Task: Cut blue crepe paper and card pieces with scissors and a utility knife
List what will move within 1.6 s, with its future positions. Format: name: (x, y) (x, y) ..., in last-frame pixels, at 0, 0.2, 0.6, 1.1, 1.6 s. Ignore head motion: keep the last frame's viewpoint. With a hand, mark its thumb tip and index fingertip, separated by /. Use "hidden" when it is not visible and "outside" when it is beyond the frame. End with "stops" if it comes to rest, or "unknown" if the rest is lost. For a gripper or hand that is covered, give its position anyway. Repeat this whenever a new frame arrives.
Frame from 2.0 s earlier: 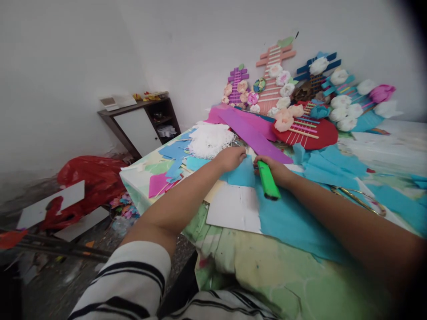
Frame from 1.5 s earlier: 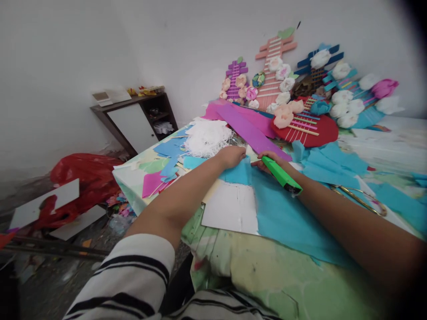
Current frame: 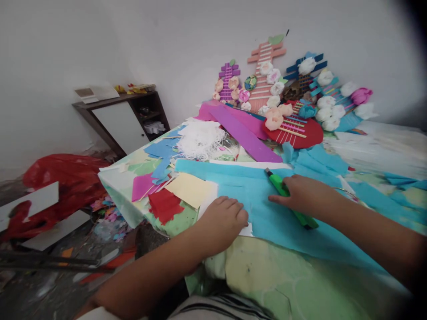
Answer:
green utility knife: (288, 196) (294, 192) (293, 192) (296, 177) (284, 160)
right hand: (273, 194)/(286, 190) (280, 195)/(293, 194) (285, 186)/(282, 184) (295, 161)/(293, 179) (281, 157)/(280, 158)

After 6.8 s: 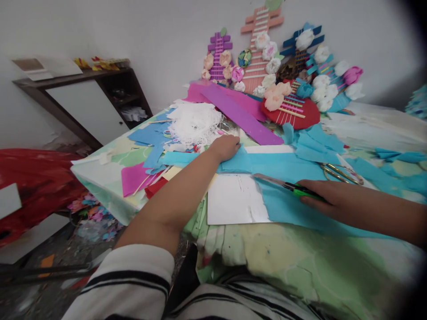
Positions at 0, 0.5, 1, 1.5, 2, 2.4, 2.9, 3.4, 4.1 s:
green utility knife: hidden (289, 184) (291, 181) (292, 179) (285, 171) (271, 175) (271, 177) (272, 180) (390, 165)
small blue crepe paper piece: (236, 161) (235, 160) (236, 160) (237, 155) (242, 146) (239, 152) (236, 156) (235, 157) (238, 151)
left hand: (239, 146)/(236, 146) (239, 145)/(236, 146) (239, 145)/(236, 146) (238, 136)/(235, 139) (248, 120)/(242, 126) (242, 131)/(238, 133) (237, 140)/(234, 141) (237, 143)/(234, 144) (249, 123)/(242, 127)

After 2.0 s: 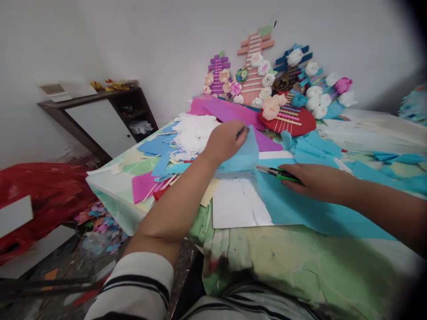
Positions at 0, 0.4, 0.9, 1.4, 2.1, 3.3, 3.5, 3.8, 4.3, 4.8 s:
green utility knife: (284, 175) (271, 179) (271, 181) (272, 184) (386, 167) hidden hidden outside stops
gold-handled scissors: (330, 173) (330, 173) (330, 173) (330, 173) (330, 173) (361, 167) (368, 163) (385, 147) (350, 157) (306, 168)
large blue crepe paper sheet: (294, 200) (294, 200) (294, 200) (294, 200) (294, 200) (340, 199) (343, 198) (347, 191) (346, 192) (346, 203)
small blue crepe paper piece: (243, 153) (240, 159) (238, 163) (237, 164) (240, 158) (248, 144) (251, 144) (251, 146) (254, 142) (257, 140)
left hand: (247, 130)/(242, 135) (243, 139)/(239, 142) (238, 148)/(235, 149) (238, 151)/(236, 152) (248, 133)/(242, 136) (246, 122)/(237, 127) (253, 119)/(247, 124) (255, 121)/(248, 125) (257, 116)/(250, 122) (263, 115)/(255, 121)
right hand: (284, 182)/(279, 174) (272, 185)/(270, 183) (271, 188)/(273, 184) (274, 191)/(275, 187) (386, 174)/(395, 178) (341, 172)/(360, 171) (357, 167)/(372, 173) (380, 158)/(378, 149) unknown

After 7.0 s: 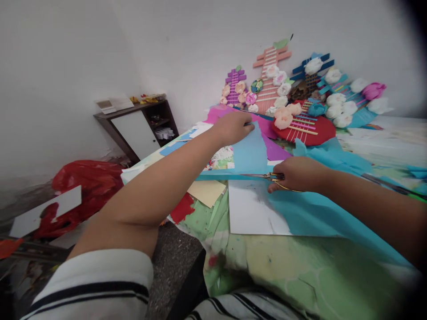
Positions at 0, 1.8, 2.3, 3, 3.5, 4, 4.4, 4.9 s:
gold-handled scissors: (272, 176) (343, 199) stops
large blue crepe paper sheet: (314, 209) (340, 216) stops
small blue crepe paper piece: (250, 151) (269, 169) (269, 169) (269, 169) (258, 166) (303, 132) (310, 116) (356, 228)
right hand: (267, 189)/(281, 182) (252, 282)/(225, 204) unknown

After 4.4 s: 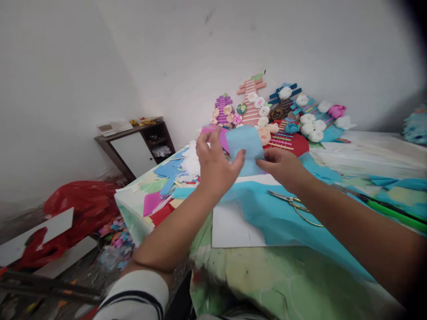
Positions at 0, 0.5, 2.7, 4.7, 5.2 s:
gold-handled scissors: (294, 203) (294, 203) hidden outside outside
small blue crepe paper piece: (245, 149) (266, 228) hidden hidden hidden
left hand: (247, 154)/(227, 131) (281, 211)/(274, 204) outside/(302, 312) outside outside
right hand: (256, 163)/(255, 165) (284, 202)/(276, 188) unknown

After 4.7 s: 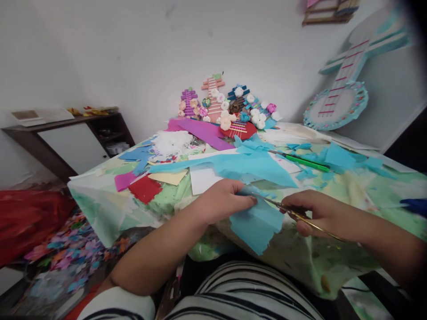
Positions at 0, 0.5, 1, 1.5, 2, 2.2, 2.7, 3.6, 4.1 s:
gold-handled scissors: (288, 211) (287, 213) (291, 217) (295, 219) (297, 220) (298, 221) (294, 220) (339, 220) (322, 217)
small blue crepe paper piece: (257, 221) (258, 229) (260, 231) (265, 233) (266, 234) (268, 235) (269, 237) (311, 224) (300, 232)
left hand: (257, 201)/(254, 206) (259, 205)/(257, 208) (262, 211)/(261, 212) (266, 211)/(266, 212) (268, 213)/(263, 217) (270, 215)/(269, 219) (274, 216)/(277, 218) (317, 206)/(315, 206) (305, 212)/(309, 215)
right hand: (290, 227)/(283, 220) (284, 228)/(293, 225) (291, 233)/(297, 229) (292, 230)/(294, 228) unknown

